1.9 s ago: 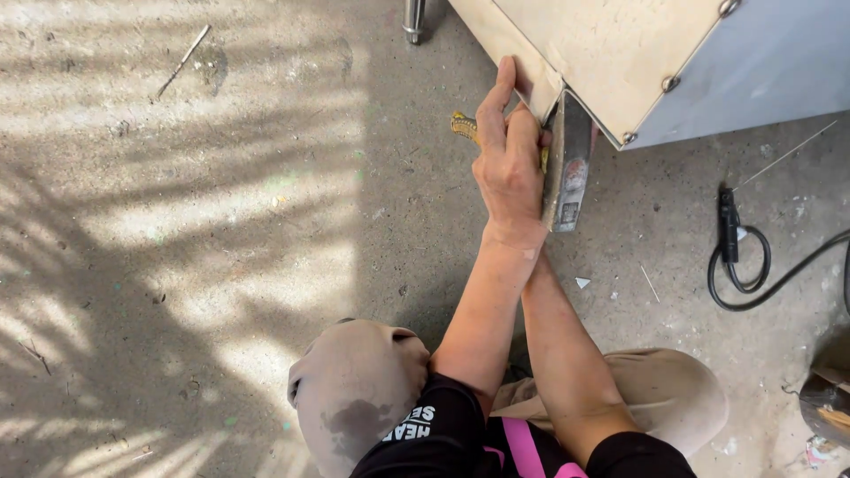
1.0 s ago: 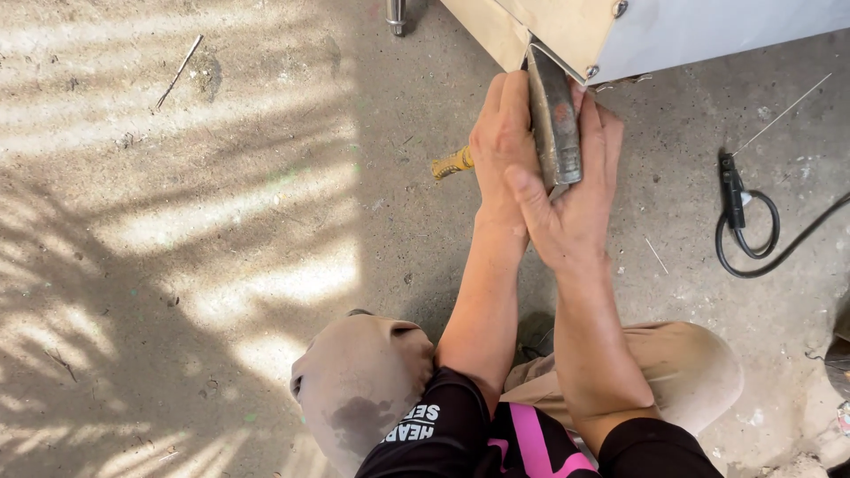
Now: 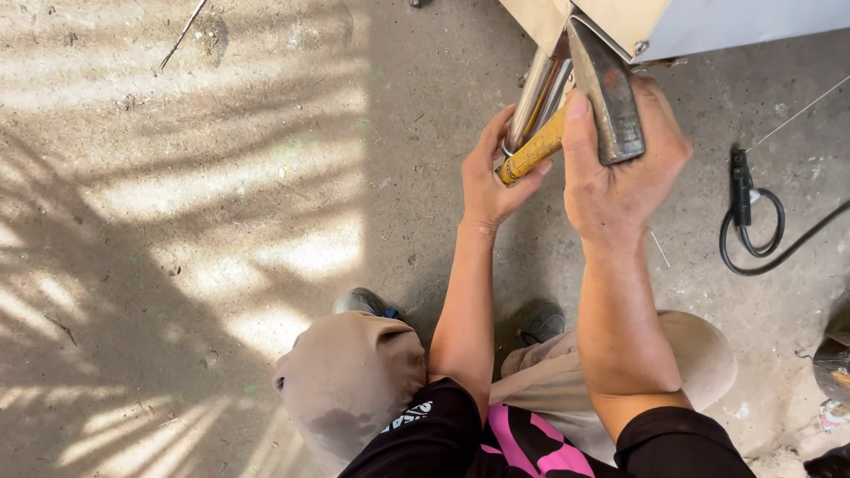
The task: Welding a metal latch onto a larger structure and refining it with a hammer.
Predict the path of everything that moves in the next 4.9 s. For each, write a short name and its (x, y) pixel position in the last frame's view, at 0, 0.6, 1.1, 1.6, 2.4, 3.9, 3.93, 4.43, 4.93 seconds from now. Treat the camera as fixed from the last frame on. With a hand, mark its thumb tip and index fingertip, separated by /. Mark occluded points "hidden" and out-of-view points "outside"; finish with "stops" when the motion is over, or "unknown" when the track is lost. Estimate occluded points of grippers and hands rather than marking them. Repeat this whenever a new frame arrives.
yellow-handled hammer: (574, 117) (571, 118) (576, 123) (579, 135) (579, 141) (562, 115) (565, 116) (576, 116) (566, 119)
metal locking pliers: hidden hidden hidden hidden (540, 73) (598, 165) (596, 166) (577, 158) (569, 157)
left hand: (544, 167)/(507, 109) (539, 158)/(510, 107) (541, 158)/(514, 137) (534, 152)/(511, 144) (531, 154)/(514, 144) (539, 145)/(519, 132) stops
right hand: (578, 99)/(593, 90) (570, 103)/(586, 89) (574, 101)/(591, 73) (522, 122)/(565, 99) (514, 110)/(511, 123) (565, 119)/(556, 125) (563, 120)/(556, 126) (570, 120)/(563, 120) (562, 118)/(567, 96)

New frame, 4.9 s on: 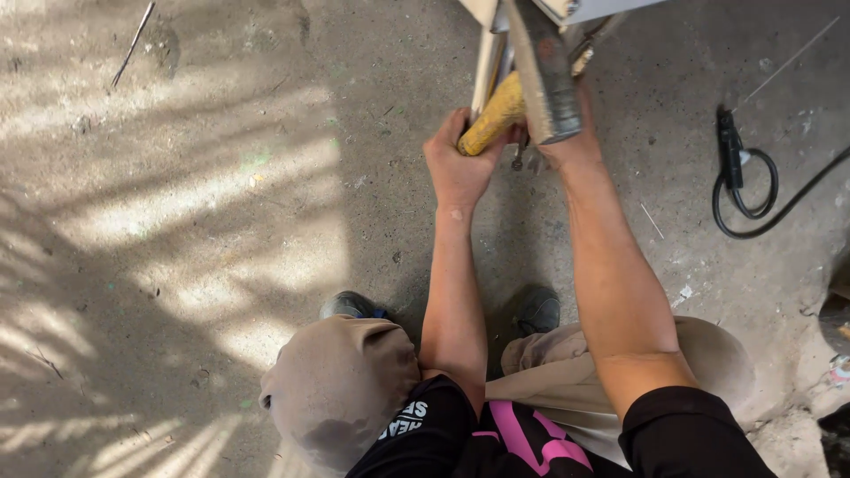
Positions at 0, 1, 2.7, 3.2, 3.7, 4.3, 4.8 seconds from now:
yellow-handled hammer: (523, 93) (423, 91) hidden (334, 280) (364, 232) (533, 263) (442, 176)
black welding electrode holder with cable: (729, 147) (738, 146) hidden (598, 340) (641, 320) (621, 446) (500, 339)
blue cloth: hidden hidden hidden (294, 341) (323, 284) (345, 296) (323, 241)
left hand: (501, 128)/(482, 114) (494, 108)/(484, 118) unknown
right hand: (522, 92)/(525, 69) (713, 175)/(746, 170) unknown

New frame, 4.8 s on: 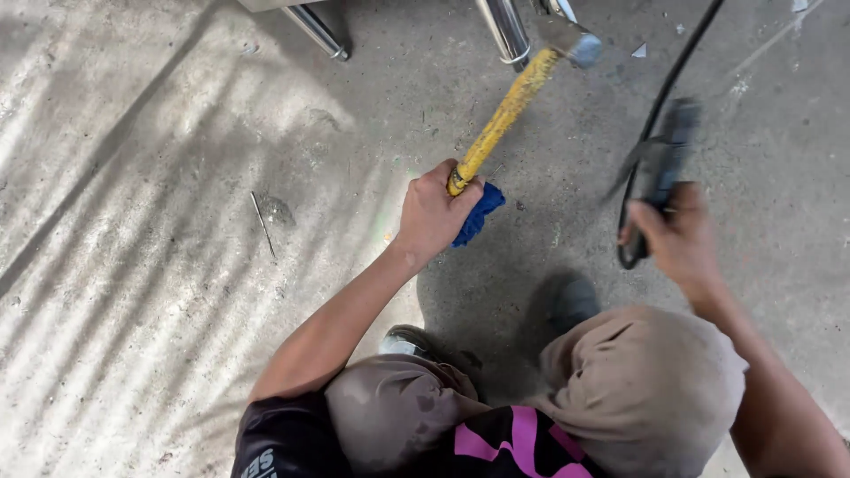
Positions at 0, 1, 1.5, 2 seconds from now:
yellow-handled hammer: (518, 100) (658, 33) (624, 53) (460, 101)
black welding electrode holder with cable: (657, 179) (582, 182) stops
blue cloth: (478, 212) (550, 178) (429, 207) (328, 211)
left hand: (479, 182)/(470, 180) (558, 162)/(529, 150) (428, 185)/(418, 167) (296, 156)/(284, 177)
right hand: (635, 204)/(652, 196) (617, 69)/(587, 84) outside/(648, 7) (488, 49)/(458, 81)

